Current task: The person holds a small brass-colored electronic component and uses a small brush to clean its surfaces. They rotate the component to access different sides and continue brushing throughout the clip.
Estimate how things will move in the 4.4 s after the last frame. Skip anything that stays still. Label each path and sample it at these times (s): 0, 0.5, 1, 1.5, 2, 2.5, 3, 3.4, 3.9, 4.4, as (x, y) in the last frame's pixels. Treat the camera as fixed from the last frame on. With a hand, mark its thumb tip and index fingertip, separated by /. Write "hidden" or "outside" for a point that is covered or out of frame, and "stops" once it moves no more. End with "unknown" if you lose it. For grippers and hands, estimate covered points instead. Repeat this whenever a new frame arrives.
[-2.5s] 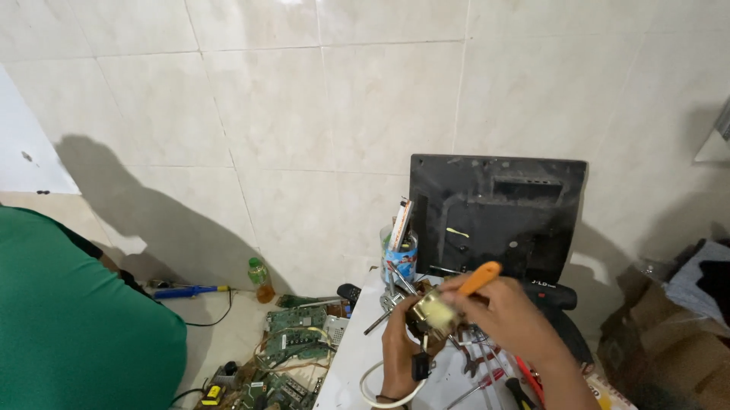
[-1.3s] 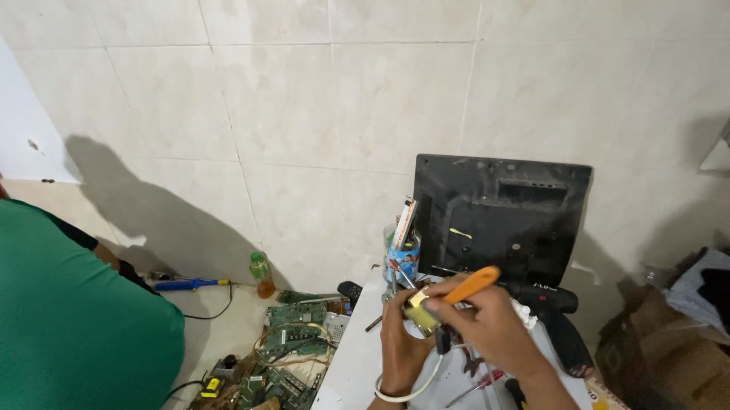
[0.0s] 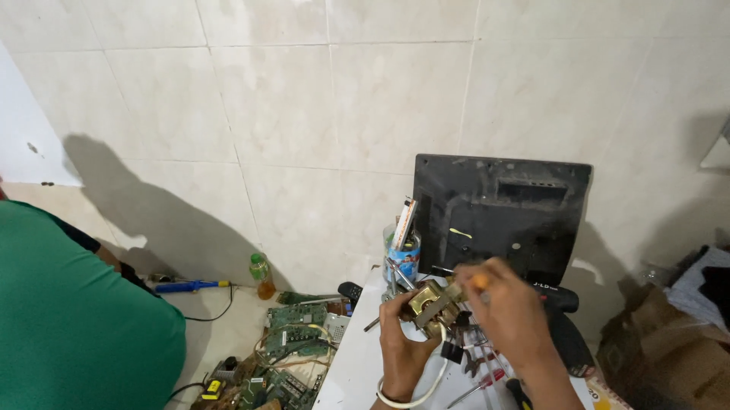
orange-handled paintbrush: (472, 282) (511, 259) (436, 298) (470, 283) (521, 261) (487, 274) (488, 271) (486, 270) (514, 268) (531, 263)
left hand: (437, 327)/(413, 292) (433, 333)/(411, 292) (431, 328)/(417, 298) (448, 329)/(411, 285) (453, 334)/(413, 293) (451, 330)/(417, 295) (447, 330)/(411, 295) (452, 330)/(415, 294) stops
right hand: (461, 284)/(455, 274) (491, 261)/(481, 274) (424, 336)/(439, 280) (436, 320)/(459, 311) (501, 254)/(478, 261) (468, 279)/(463, 276) (466, 274)/(463, 271) (466, 274)/(466, 268) (491, 258)/(480, 271) (521, 248)/(512, 251)

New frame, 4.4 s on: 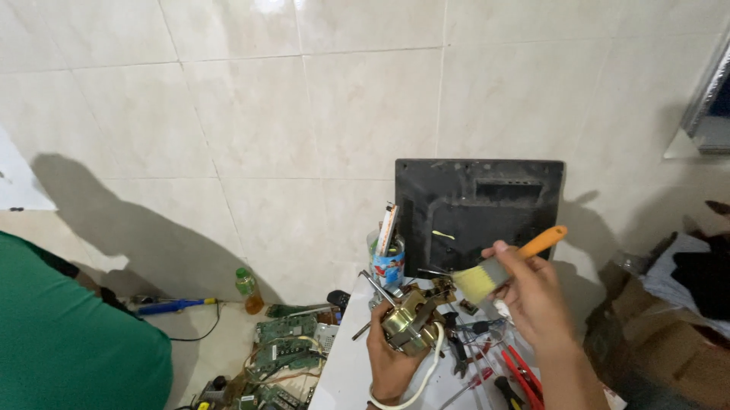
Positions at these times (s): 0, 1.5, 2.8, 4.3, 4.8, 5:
orange-handled paintbrush: (509, 262) (456, 282) (453, 276) (502, 259) (457, 295) (463, 304)
left hand: (439, 336)/(398, 300) (432, 332)/(394, 300) (432, 334)/(397, 298) (420, 328)/(376, 296) (427, 326)/(386, 293) (432, 328)/(394, 295)
right hand: (498, 247)/(491, 251) (432, 292)/(431, 300) (444, 281)/(442, 286) (485, 259)/(470, 272) (436, 330)/(437, 307) (444, 341)/(442, 320)

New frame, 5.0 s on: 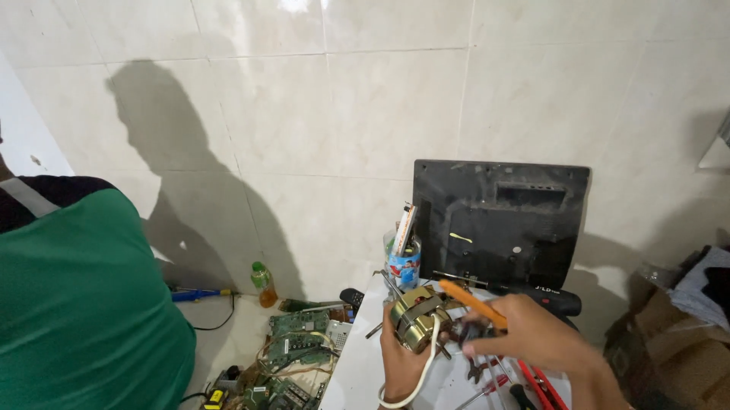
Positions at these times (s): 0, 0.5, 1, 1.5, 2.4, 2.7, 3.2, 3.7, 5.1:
brass-colored motor with white cable: (419, 317) (424, 326) (435, 329) (442, 331) (425, 318) (429, 324) stops
orange-handled paintbrush: (481, 307) (500, 286) (498, 274) (543, 264) (491, 275) (481, 283) (477, 292) (482, 286) (472, 300)
left hand: (449, 331)/(411, 296) (451, 333)/(420, 301) (460, 342)/(423, 301) (454, 341)/(428, 305) (450, 331)/(412, 297) (447, 336)/(416, 302) (451, 338)/(416, 300) stops
right hand: (461, 344)/(459, 323) (478, 284)/(460, 285) (480, 275)/(464, 285) (530, 249)/(515, 264) (469, 281)/(469, 273) (463, 287)/(464, 276) (461, 297)/(453, 297) (469, 289)/(465, 289) (455, 300)/(445, 306)

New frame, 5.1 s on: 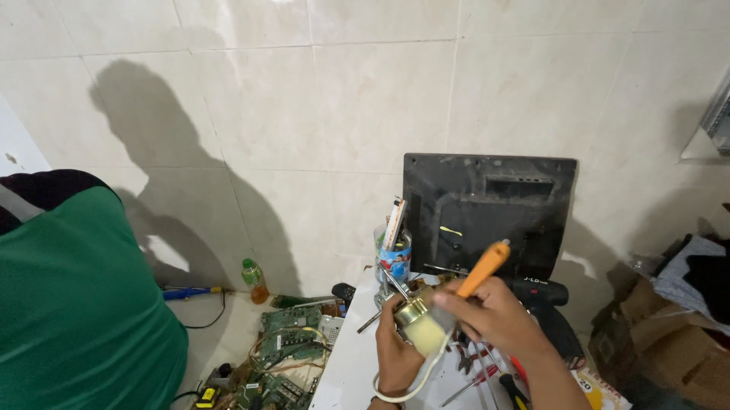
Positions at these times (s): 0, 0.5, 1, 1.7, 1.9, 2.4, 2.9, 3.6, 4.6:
brass-colored motor with white cable: (420, 318) (420, 318) (418, 317) (420, 315) (420, 316) (418, 314) (350, 317) (377, 313) (439, 346)
orange-handled paintbrush: (462, 294) (469, 292) (480, 276) (490, 274) (490, 275) (465, 281) (403, 269) (414, 292) (494, 313)
left hand: (444, 329)/(410, 294) (442, 333)/(406, 295) (440, 329)/(404, 294) (439, 332)/(405, 294) (440, 332)/(406, 294) (434, 331)/(401, 295) (378, 318)/(344, 295) (408, 314)/(383, 292) (456, 361)/(430, 321)
right hand: (445, 295)/(435, 301) (447, 295)/(437, 294) (460, 282)/(459, 284) (472, 266)/(456, 276) (473, 267)/(457, 278) (449, 283)/(443, 288) (396, 278)/(374, 276) (427, 299)/(415, 316) (470, 309)/(465, 311)

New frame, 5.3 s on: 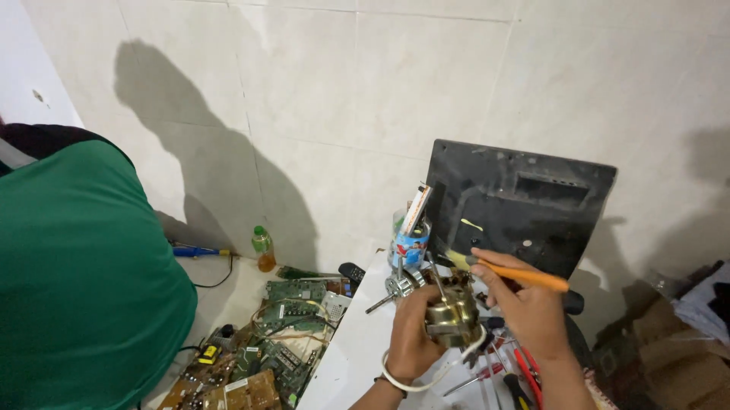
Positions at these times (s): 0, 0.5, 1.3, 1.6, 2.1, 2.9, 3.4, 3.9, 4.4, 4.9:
orange-handled paintbrush: (505, 271) (472, 279) (516, 250) (522, 251) (508, 253) (495, 262) (492, 263) (489, 266) (485, 269) (498, 255)
left hand: (457, 325)/(444, 294) (442, 326)/(442, 293) (438, 325)/(436, 287) (435, 326)/(436, 284) (437, 325)/(432, 282) stops
right hand: (479, 270)/(473, 252) (458, 278)/(452, 279) (499, 243)/(488, 250) (501, 244)/(494, 247) (487, 251)/(478, 252) (472, 263)/(462, 267) (468, 266)/(459, 265) (467, 267)/(457, 266) (465, 271)/(458, 274) (477, 257)/(471, 252)

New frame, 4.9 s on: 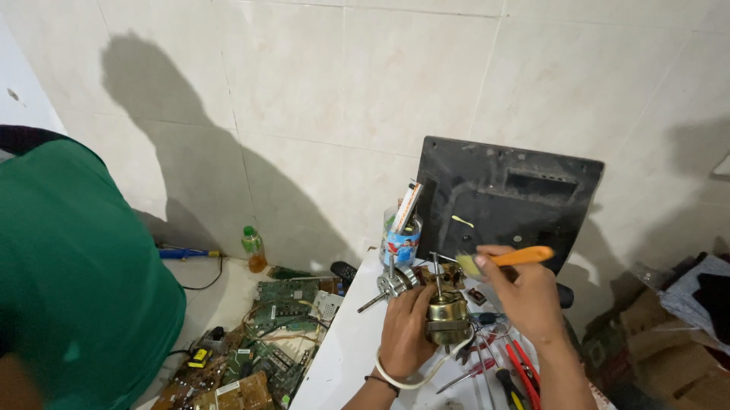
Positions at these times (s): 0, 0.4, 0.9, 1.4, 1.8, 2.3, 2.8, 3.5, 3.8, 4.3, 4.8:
brass-colored motor with white cable: (447, 319) (449, 321) (443, 312) (431, 304) (413, 291) (414, 295) (421, 304) (422, 307) (423, 306) (427, 302) (438, 310)
orange-handled paintbrush: (502, 260) (504, 263) (507, 252) (523, 246) (503, 261) (502, 255) (520, 255) (511, 257) (496, 260) (447, 284) (448, 295)
left hand: (438, 331)/(433, 283) (434, 329)/(437, 287) (431, 322)/(427, 280) (448, 322)/(415, 274) (431, 303)/(398, 268) (435, 308)/(393, 274) (430, 320)/(404, 281) (401, 302)/(414, 291) (397, 298)/(426, 303) (402, 290)/(439, 299) (436, 304)/(419, 285)
right hand: (480, 260)/(474, 256) (485, 264)/(482, 271) (487, 259)/(483, 257) (508, 251)/(494, 263) (496, 255)/(480, 273) (484, 260)/(479, 252) (510, 250)/(493, 252) (502, 248)/(482, 261) (476, 271)/(475, 282) (429, 329)/(439, 299) (444, 342)/(446, 285)

